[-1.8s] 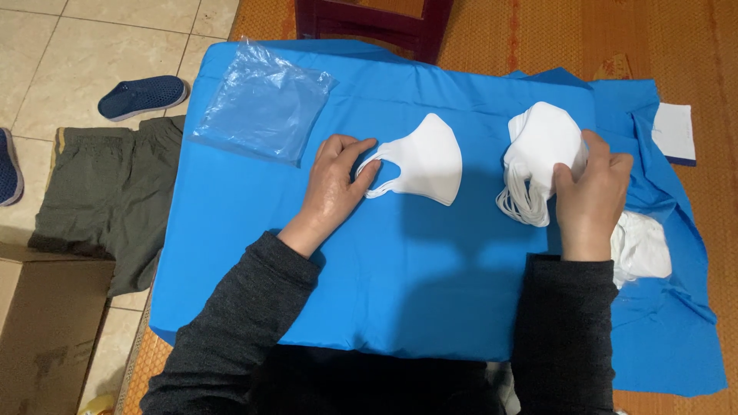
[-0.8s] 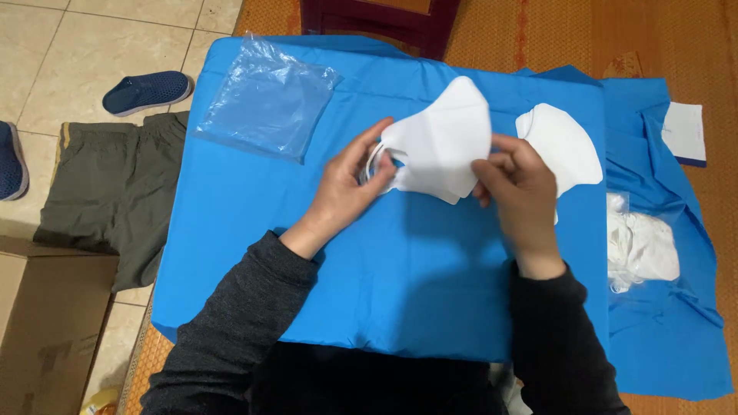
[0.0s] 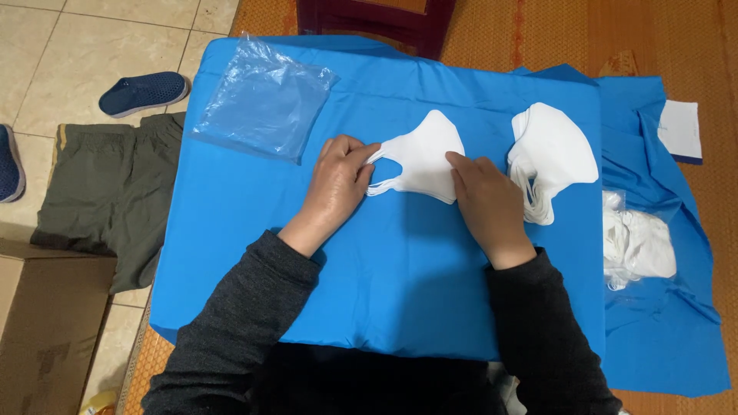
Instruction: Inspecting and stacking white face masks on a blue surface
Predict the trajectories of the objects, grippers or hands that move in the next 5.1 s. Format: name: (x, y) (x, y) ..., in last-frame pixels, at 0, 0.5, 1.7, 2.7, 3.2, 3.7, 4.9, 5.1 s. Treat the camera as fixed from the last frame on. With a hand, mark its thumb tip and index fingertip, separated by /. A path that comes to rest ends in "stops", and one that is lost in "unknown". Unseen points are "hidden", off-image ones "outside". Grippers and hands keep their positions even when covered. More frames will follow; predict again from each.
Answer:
white face mask: (557, 148) (557, 148) (558, 139) (431, 151) stops
right hand: (457, 172)/(452, 154) (571, 160)/(602, 128) (601, 152)/(603, 148) (463, 167)/(459, 141) (484, 164)/(477, 146) (563, 168)/(596, 144) (566, 169)/(588, 134) (566, 169)/(594, 134)

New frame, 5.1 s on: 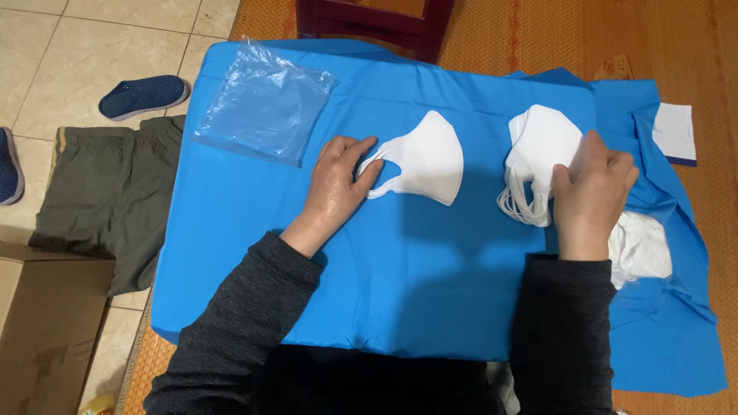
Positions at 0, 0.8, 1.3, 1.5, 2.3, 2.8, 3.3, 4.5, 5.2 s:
white face mask: (548, 145) (548, 145) (548, 145) (550, 145) (440, 140) (427, 156) stops
white face mask: hidden hidden hidden hidden (553, 149) (553, 149) (553, 149) (553, 149) (474, 156)
left hand: (379, 163)/(373, 137) (379, 163)/(373, 137) (379, 163)/(373, 137) (379, 163)/(373, 137) (378, 155)/(374, 119) (369, 168)/(373, 144) (375, 168)/(375, 145) (377, 162)/(374, 138) (405, 196)/(397, 129)
right hand: (563, 170)/(590, 135) (573, 167)/(588, 134) (571, 166)/(598, 132) (581, 166)/(593, 138) (472, 165)/(482, 136) (457, 172)/(451, 151) (476, 171)/(471, 151) (566, 172)/(591, 147) (507, 171)/(515, 168)

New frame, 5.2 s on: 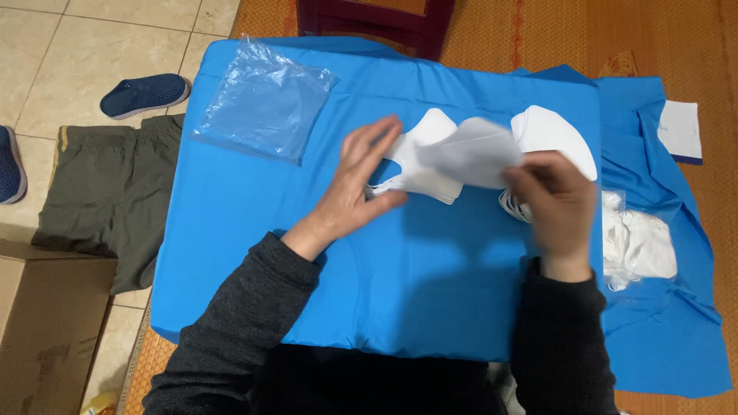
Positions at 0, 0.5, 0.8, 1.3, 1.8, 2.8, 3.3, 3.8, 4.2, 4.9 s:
white face mask: (475, 153) (439, 142) (433, 149) (430, 152) (431, 153) (431, 153) (431, 153) hidden hidden hidden
white face mask: (556, 138) (556, 138) (556, 138) (556, 138) (556, 138) (551, 143) (500, 148) (433, 144) (429, 150) (433, 151)
left hand: (406, 194)/(398, 126) (376, 155)/(375, 123) (371, 156)/(378, 134) (369, 169)/(379, 148) (379, 160)/(375, 138) (377, 157)/(375, 137) (395, 174)/(394, 135) (377, 155)/(376, 123) (378, 163)/(380, 137) (382, 165)/(377, 139)
right hand: (509, 169)/(517, 166) (475, 167)/(485, 134) (467, 171)/(465, 146) (459, 175)/(452, 159) (560, 160)/(581, 133) (590, 164)/(591, 161) (551, 159)/(557, 158) (472, 168)/(474, 140) (463, 171)/(455, 149) (499, 163)/(499, 141)

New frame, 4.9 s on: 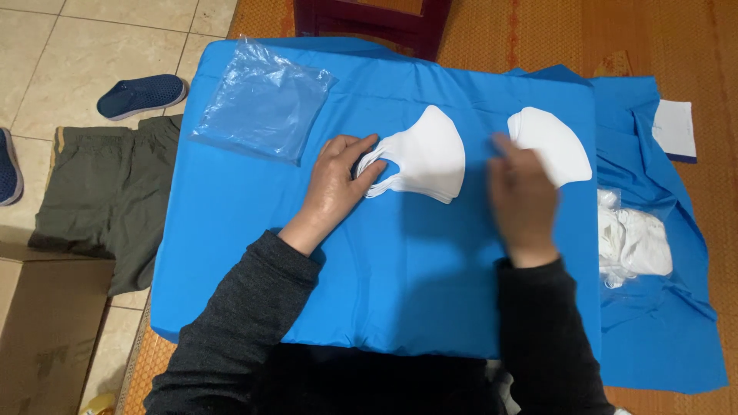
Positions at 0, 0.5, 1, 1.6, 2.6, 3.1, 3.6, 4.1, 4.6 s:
white face mask: (555, 145) (555, 145) (555, 145) (551, 141) (431, 150) stops
right hand: (497, 162)/(497, 140) (558, 171)/(588, 142) (556, 173)/(592, 141) (589, 156)/(591, 150) (463, 165)/(459, 141) (499, 159)/(500, 144) (552, 170)/(582, 135) (549, 171)/(585, 128) (588, 148)/(588, 146)

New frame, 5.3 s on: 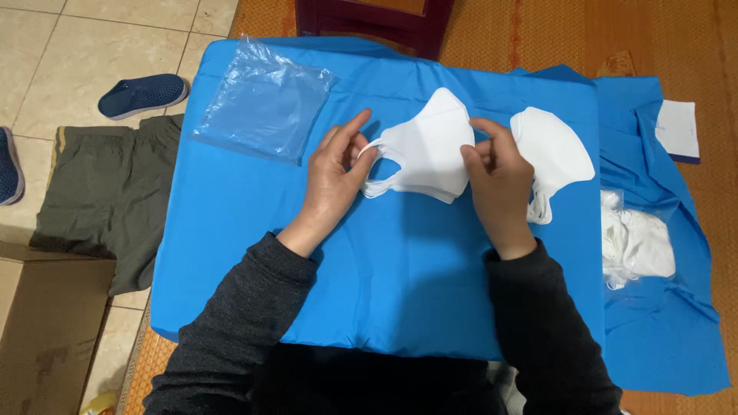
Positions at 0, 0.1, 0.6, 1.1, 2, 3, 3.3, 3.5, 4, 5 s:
white face mask: (555, 148) (555, 148) (555, 148) (555, 148) (525, 155) (434, 147) stops
left hand: (373, 152)/(366, 112) (372, 151)/(368, 115) (372, 163)/(378, 138) (379, 157)/(374, 131) (390, 162)/(386, 132) (375, 163)/(378, 134) (376, 164)/(376, 134) (382, 157)/(374, 131) stops
right hand: (468, 146)/(475, 124) (469, 147)/(473, 127) (460, 155)/(455, 142) (554, 153)/(581, 116) (553, 139)/(555, 130) (465, 148)/(464, 128) (475, 149)/(478, 129) (553, 138)/(561, 116) (564, 156)/(580, 127) (563, 158)/(570, 128)

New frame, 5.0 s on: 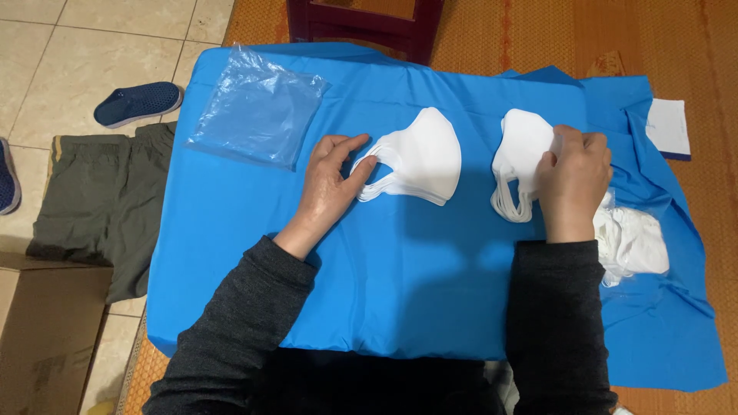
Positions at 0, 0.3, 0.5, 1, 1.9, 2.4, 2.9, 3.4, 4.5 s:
white face mask: (527, 146) (528, 147) (529, 148) (442, 145) (420, 153) (427, 154) (427, 154) (427, 154) hidden
white face mask: hidden hidden hidden hidden (531, 148) (531, 148) (531, 148) (530, 149) (427, 144)
left hand: (372, 160)/(367, 136) (372, 160)/(367, 135) (373, 160)/(367, 135) (391, 189)/(379, 118) (368, 170)/(372, 140) (372, 161)/(365, 133) (371, 161)/(365, 133) (371, 160)/(366, 134) (372, 162)/(372, 133)
right hand: (553, 158)/(559, 128) (556, 157)/(561, 132) (565, 143)/(568, 138) (490, 144)/(503, 134) (457, 149)/(452, 134) (544, 149)/(571, 118) (539, 153)/(566, 127) (564, 151)/(567, 142) (466, 144)/(466, 125)

